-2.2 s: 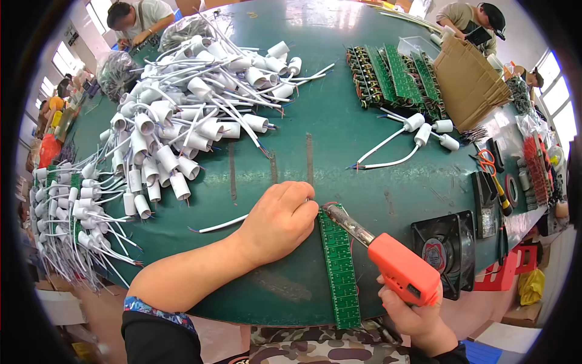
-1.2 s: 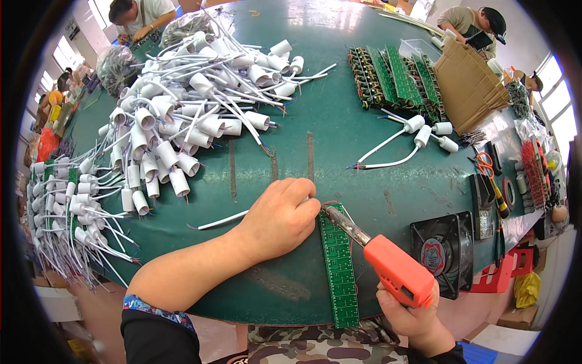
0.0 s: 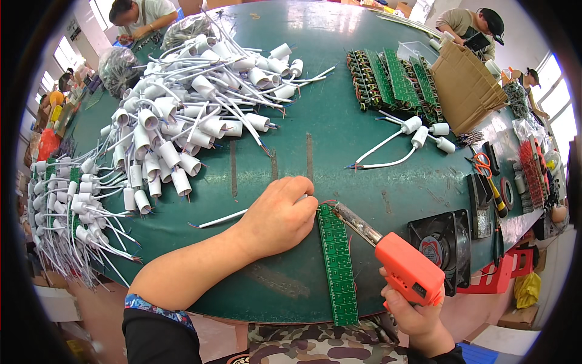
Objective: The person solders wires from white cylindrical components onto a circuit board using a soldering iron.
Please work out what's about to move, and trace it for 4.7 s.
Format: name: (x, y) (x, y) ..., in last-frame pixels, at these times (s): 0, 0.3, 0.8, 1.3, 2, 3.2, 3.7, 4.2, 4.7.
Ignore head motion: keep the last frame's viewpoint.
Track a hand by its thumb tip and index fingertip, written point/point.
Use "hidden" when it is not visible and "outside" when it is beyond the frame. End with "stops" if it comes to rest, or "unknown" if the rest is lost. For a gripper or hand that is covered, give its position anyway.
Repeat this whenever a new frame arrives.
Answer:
orange soldering gun: (400, 261) (398, 260) (396, 259) (391, 259) (407, 261) (446, 312) (445, 312) (433, 317) (413, 298)
long green circuit board: (339, 265) (339, 265) (339, 265) (339, 265) (339, 265) (352, 270) stops
white socket with cable: (243, 213) (243, 214) (244, 216) (244, 215) (245, 214) (308, 192) (257, 211) stops
white socket with cable: (181, 182) (181, 182) (181, 182) (181, 182) (181, 182) (181, 182) (181, 182) (180, 177) (240, 241)
right hand: (385, 295)/(395, 260) (385, 293)/(394, 260) (386, 291)/(391, 263) (378, 293)/(387, 264) (391, 294)/(397, 268) (425, 341)/(430, 311) (420, 335)/(423, 305) (412, 345)/(413, 314) (392, 330)/(401, 299)

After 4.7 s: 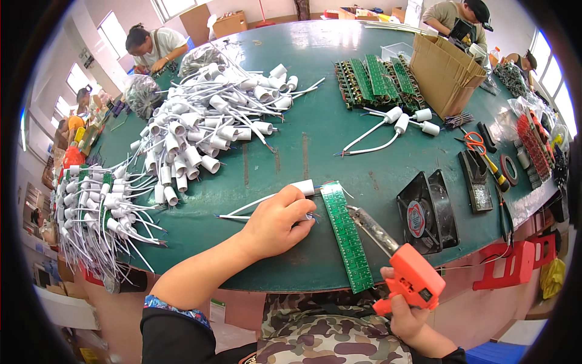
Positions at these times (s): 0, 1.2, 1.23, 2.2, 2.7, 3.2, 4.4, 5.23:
orange soldering gun: (408, 267) (391, 249) (391, 249) (382, 245) (379, 244) (379, 245) (390, 249) (381, 248)
white socket with cable: (249, 217) (259, 207) stops
left hand: (307, 224)/(309, 211) (314, 205)/(321, 198) stops
right hand: (390, 301)/(397, 269) (376, 284)/(380, 255) (377, 283)/(381, 254) (369, 276)/(386, 240) (368, 276)/(383, 241) (368, 276)/(383, 241) (373, 279)/(392, 242) (370, 278)/(384, 243)

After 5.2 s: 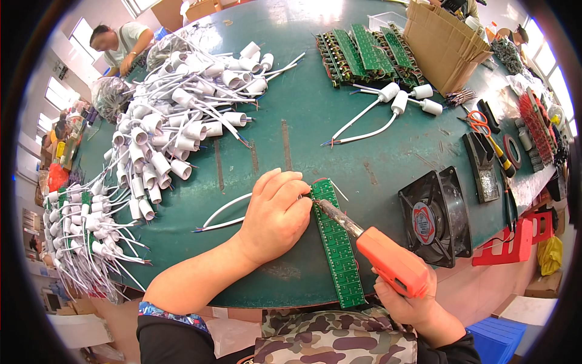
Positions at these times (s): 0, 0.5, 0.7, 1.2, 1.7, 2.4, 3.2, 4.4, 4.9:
orange soldering gun: (383, 254) (381, 255) (395, 260) (404, 263) (423, 285) (449, 273) (443, 275) (406, 274) (400, 265)
white socket with cable: (246, 197) (246, 197) (246, 197) (246, 197) (246, 197) (309, 168) (309, 174) stops
white socket with cable: (239, 220) (239, 220) (239, 220) (240, 221) (295, 203) (246, 203) stops
white socket with cable: (135, 208) (135, 208) (135, 208) (135, 208) (135, 208) (135, 208) (136, 201) (234, 227) (241, 228)
left hand: (303, 209)/(307, 203) (303, 210)/(307, 205) (303, 209)/(307, 205) (302, 208)/(306, 205) (278, 219)/(286, 200) (305, 206)/(316, 197) (136, 215)/(140, 190) (299, 217)/(303, 214) (305, 218)/(310, 212)
right hand: (371, 287)/(386, 250) (371, 289)/(386, 251) (378, 294)/(395, 255) (382, 299)/(401, 263) (408, 313)/(410, 291) (423, 311)/(423, 279) (418, 313)/(416, 280) (389, 303)/(394, 293) (382, 297)/(394, 273)

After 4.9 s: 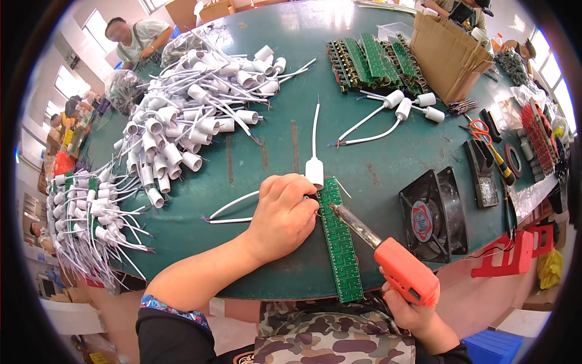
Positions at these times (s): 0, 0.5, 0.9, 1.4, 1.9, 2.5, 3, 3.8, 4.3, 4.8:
right hand: (380, 294)/(392, 271) (374, 291)/(390, 257) (375, 290)/(393, 256) (388, 296)/(397, 272) (384, 298)/(402, 265) (383, 299)/(403, 263) (383, 297)/(401, 262) (375, 290)/(394, 256) (377, 290)/(395, 257) (390, 293)/(396, 281)

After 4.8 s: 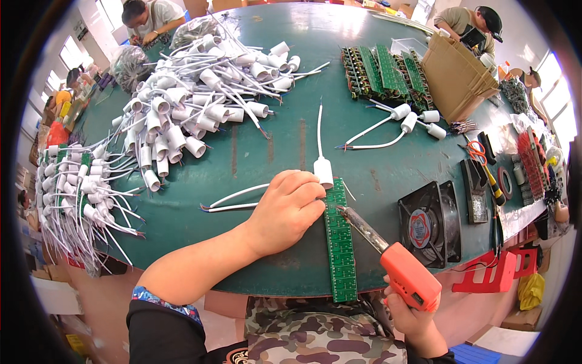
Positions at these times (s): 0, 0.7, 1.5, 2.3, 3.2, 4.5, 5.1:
orange soldering gun: (403, 268) (404, 273) (414, 273) (408, 278) (396, 279) (388, 274) (399, 278)
white socket with cable: (252, 206) (255, 208) (268, 202) stops
white socket with cable: (152, 180) (152, 180) (155, 181) (254, 220) stops
left hand: (315, 213)/(316, 207) (311, 214)/(317, 206) (151, 182)/(157, 168) (239, 223)/(260, 211) (310, 220)/(317, 216) stops
right hand: (383, 296)/(389, 284) (383, 300)/(398, 275) (399, 307)/(407, 278) (396, 304)/(402, 281) (373, 310)/(395, 282) (372, 300)/(391, 271) (379, 307)/(392, 284)

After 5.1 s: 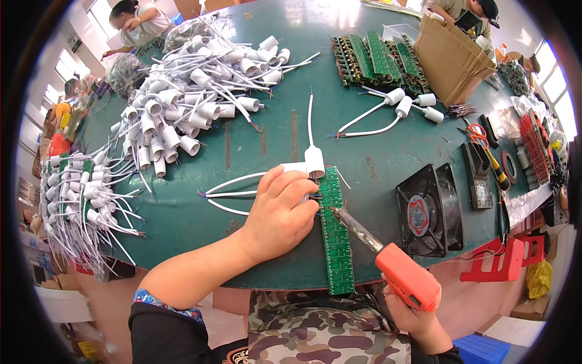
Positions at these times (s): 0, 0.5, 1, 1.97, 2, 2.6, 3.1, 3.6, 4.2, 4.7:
orange soldering gun: (399, 268) (398, 267) (395, 267) (386, 267) (386, 267) (404, 275) (409, 284) (435, 286) (438, 276) (427, 281)
white socket with cable: (244, 213) (241, 213) (243, 213) (244, 213) (244, 213) (243, 212) (293, 208) (261, 161) (328, 185) (328, 185)
left hand: (307, 215)/(311, 209) (306, 216)/(311, 210) (311, 213)/(314, 209) (309, 215)/(310, 212) (309, 215)/(310, 212) (310, 215)/(311, 212) (288, 225)/(297, 208) (298, 212)/(313, 198) (178, 167)/(183, 156) (190, 152)/(197, 143)
right hand: (380, 300)/(392, 275) (380, 298)/(397, 271) (378, 297)/(396, 265) (372, 292)/(391, 262) (372, 292)/(392, 262) (382, 304)/(396, 278) (384, 312)/(409, 281) (415, 314)/(418, 290) (408, 310)/(413, 281) (402, 312)/(406, 280)

